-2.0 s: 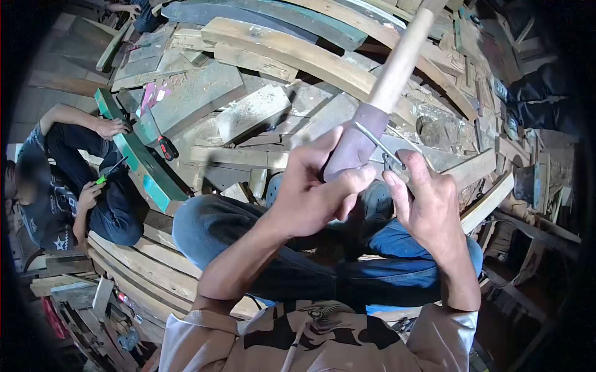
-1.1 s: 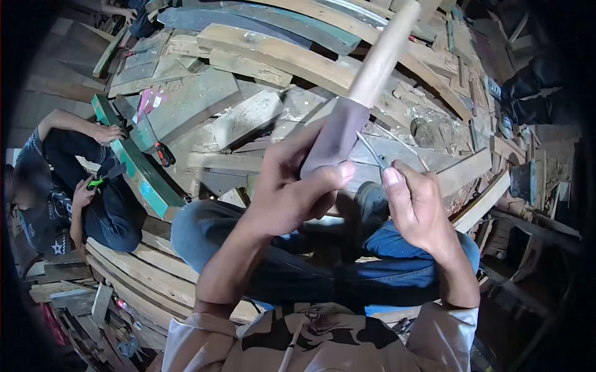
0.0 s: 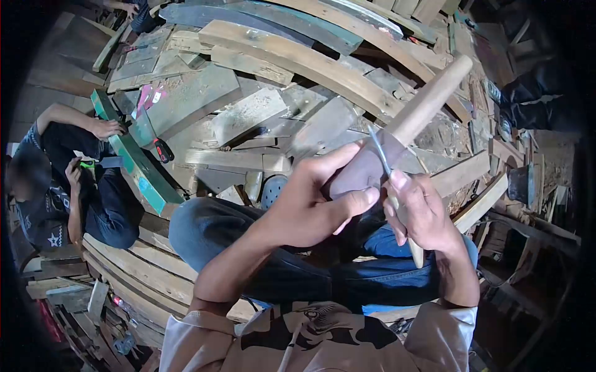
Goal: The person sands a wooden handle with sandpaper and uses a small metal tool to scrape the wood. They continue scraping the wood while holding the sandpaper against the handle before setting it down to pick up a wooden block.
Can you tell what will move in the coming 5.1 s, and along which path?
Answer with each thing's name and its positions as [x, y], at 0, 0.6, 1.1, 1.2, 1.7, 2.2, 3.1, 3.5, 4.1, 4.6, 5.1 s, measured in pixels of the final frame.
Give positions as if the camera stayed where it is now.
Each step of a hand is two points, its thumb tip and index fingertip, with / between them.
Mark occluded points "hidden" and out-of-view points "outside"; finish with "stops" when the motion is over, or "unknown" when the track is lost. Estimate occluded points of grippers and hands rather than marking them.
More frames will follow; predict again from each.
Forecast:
wooden stick wrapped in purple sandpaper: [396, 133] [389, 125] [389, 121] [379, 107] [381, 114] [380, 116] [384, 114] [395, 132] [394, 128] [333, 67] [336, 46]
chisel with wooden handle: [395, 197] [393, 197] [397, 202] [397, 207] [394, 197] [396, 189] [381, 182] [385, 176] [391, 163] [383, 170] [368, 180]
left hand: [379, 196]/[382, 167] [370, 184]/[369, 149] [374, 183]/[375, 149] [368, 172]/[366, 132] [366, 179]/[364, 139] [365, 177]/[365, 143] [368, 178]/[367, 135] [372, 187]/[375, 146] [376, 187]/[378, 154] [332, 139]/[330, 123] [365, 124]/[358, 103]
right hand: [395, 165]/[394, 216] [388, 165]/[388, 210] [392, 164]/[394, 220] [392, 166]/[395, 222] [389, 178]/[389, 211] [392, 169]/[393, 212] [381, 183]/[382, 209] [380, 179]/[381, 200] [386, 171]/[390, 186] [385, 175]/[392, 194] [368, 183]/[372, 196]

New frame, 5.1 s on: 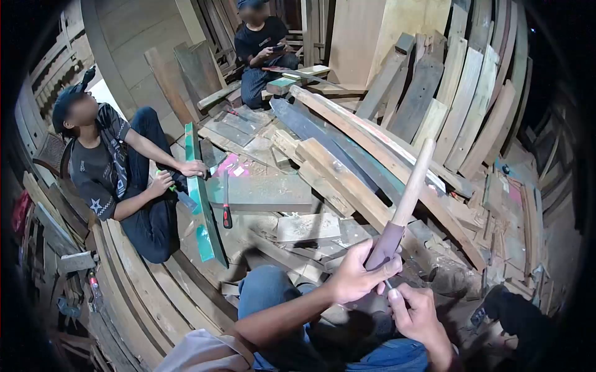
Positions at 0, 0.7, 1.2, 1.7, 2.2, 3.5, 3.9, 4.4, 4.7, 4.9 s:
wooden stick wrapped in purple sandpaper: [399, 219] [408, 219] [404, 215] [399, 209] [401, 210] [439, 309] [473, 342] [453, 330] [410, 314] [395, 306]
chisel with wooden handle: [391, 289] [411, 278] [410, 279] [410, 274] [411, 271] [426, 297] [403, 325] [376, 294] [355, 289] [354, 272]
left hand: [399, 259]/[399, 249] [409, 264]/[410, 249] [405, 261]/[407, 246] [408, 255]/[406, 239] [409, 249]/[404, 239] [417, 330]/[418, 306] [389, 355]/[425, 330] [373, 311]/[373, 291] [350, 295]/[351, 285] [352, 276]/[349, 270]
right hand: [391, 290]/[390, 299] [408, 281]/[409, 292] [407, 280]/[409, 292] [409, 275]/[412, 285] [410, 273]/[413, 276] [456, 299]/[456, 289] [468, 354]/[476, 348] [445, 343]/[449, 340] [410, 325]/[416, 320] [396, 315]/[402, 309]

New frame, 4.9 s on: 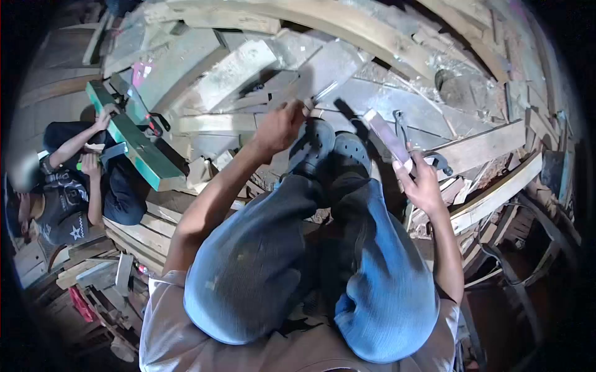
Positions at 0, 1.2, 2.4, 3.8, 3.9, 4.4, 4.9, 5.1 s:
wooden stick wrapped in purple sandpaper: [393, 144] [332, 118] [323, 112] [326, 102] [328, 102] [327, 95] [333, 99] [330, 94]
chisel with wooden handle: [307, 105] [291, 121] stops
left hand: [306, 112]/[300, 104] [290, 127]/[283, 135] [290, 127]/[281, 129] [289, 125]/[279, 132] [288, 125]/[278, 131] [290, 125]/[279, 135] stops
right hand: [397, 161]/[406, 146] [333, 130]/[348, 122] [324, 126]/[339, 124] [327, 112]/[344, 113] [329, 113]/[348, 114] [331, 107]/[348, 106] [336, 109]/[353, 109] [336, 107]/[352, 105]

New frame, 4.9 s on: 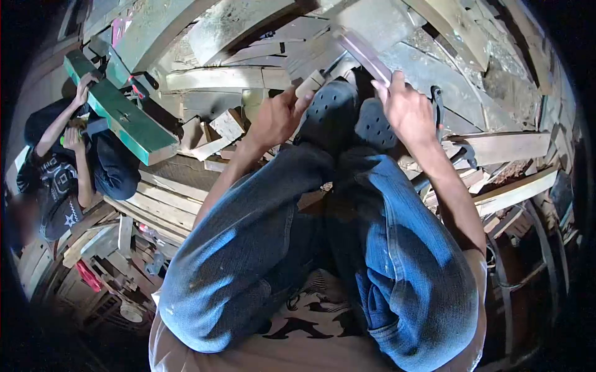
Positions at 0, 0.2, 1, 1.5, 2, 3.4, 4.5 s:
wooden stick wrapped in purple sandpaper: [372, 65] [369, 58] [368, 66] [370, 70] [360, 59] [371, 74] [370, 73]
right hand: [375, 80]/[396, 83] [374, 76]/[394, 76] [372, 84]/[392, 83] [373, 89]/[394, 88] [368, 83]/[389, 84] [379, 94]/[398, 93] [376, 91]/[394, 92]

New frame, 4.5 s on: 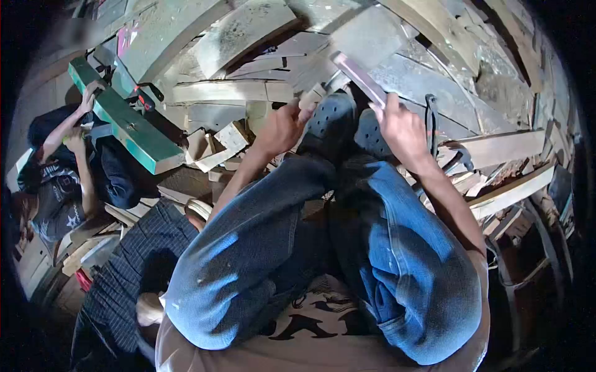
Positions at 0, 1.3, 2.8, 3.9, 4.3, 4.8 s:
wooden stick wrapped in purple sandpaper: [367, 85] [366, 73] [396, 102] [350, 90] [352, 88] [356, 93]
chisel with wooden handle: [314, 95] [313, 96] [307, 109] [300, 106] stops
left hand: [313, 104]/[298, 107] [313, 105]/[299, 108] [309, 122]/[287, 124] [300, 116]/[283, 119] stops
right hand: [374, 101]/[390, 101] [373, 93]/[392, 92] [393, 116]/[402, 125] [347, 106]/[373, 110] [351, 110]/[376, 111] [354, 111]/[377, 111]

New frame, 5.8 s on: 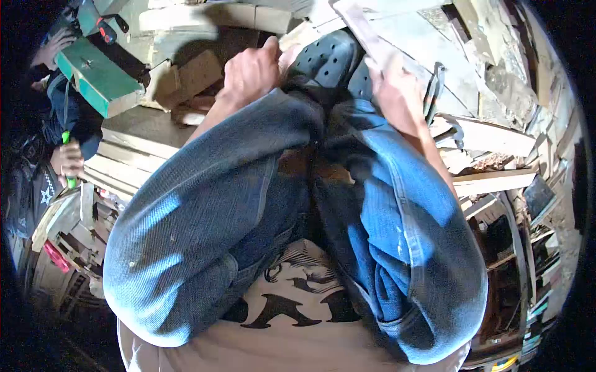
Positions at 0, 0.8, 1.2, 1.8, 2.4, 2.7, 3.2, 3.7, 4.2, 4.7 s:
wooden stick wrapped in purple sandpaper: [368, 39] [363, 21] [361, 21] [363, 20] [386, 59] [408, 80] [416, 106] hidden hidden hidden
chisel with wooden handle: [300, 37] [300, 38] [300, 38] [299, 37] [298, 37] [299, 39] [296, 34] [290, 46] [278, 53] [261, 32]
left hand: [295, 48]/[269, 49] [277, 53]/[273, 47] [278, 54]/[272, 47] [292, 47]/[269, 50] [280, 52]/[267, 51] [298, 53]/[269, 49] [292, 51]/[270, 50] [286, 50]/[261, 57] [274, 60]/[251, 58] [263, 36]/[242, 37]
right hand: [366, 59]/[390, 65] [364, 45]/[386, 50] [362, 49]/[386, 55] [367, 47]/[387, 53] [381, 76]/[401, 78] [401, 98]/[419, 96] [415, 123]/[424, 124] [408, 187]/[415, 183] [393, 180]/[403, 171] [406, 136]/[415, 124]

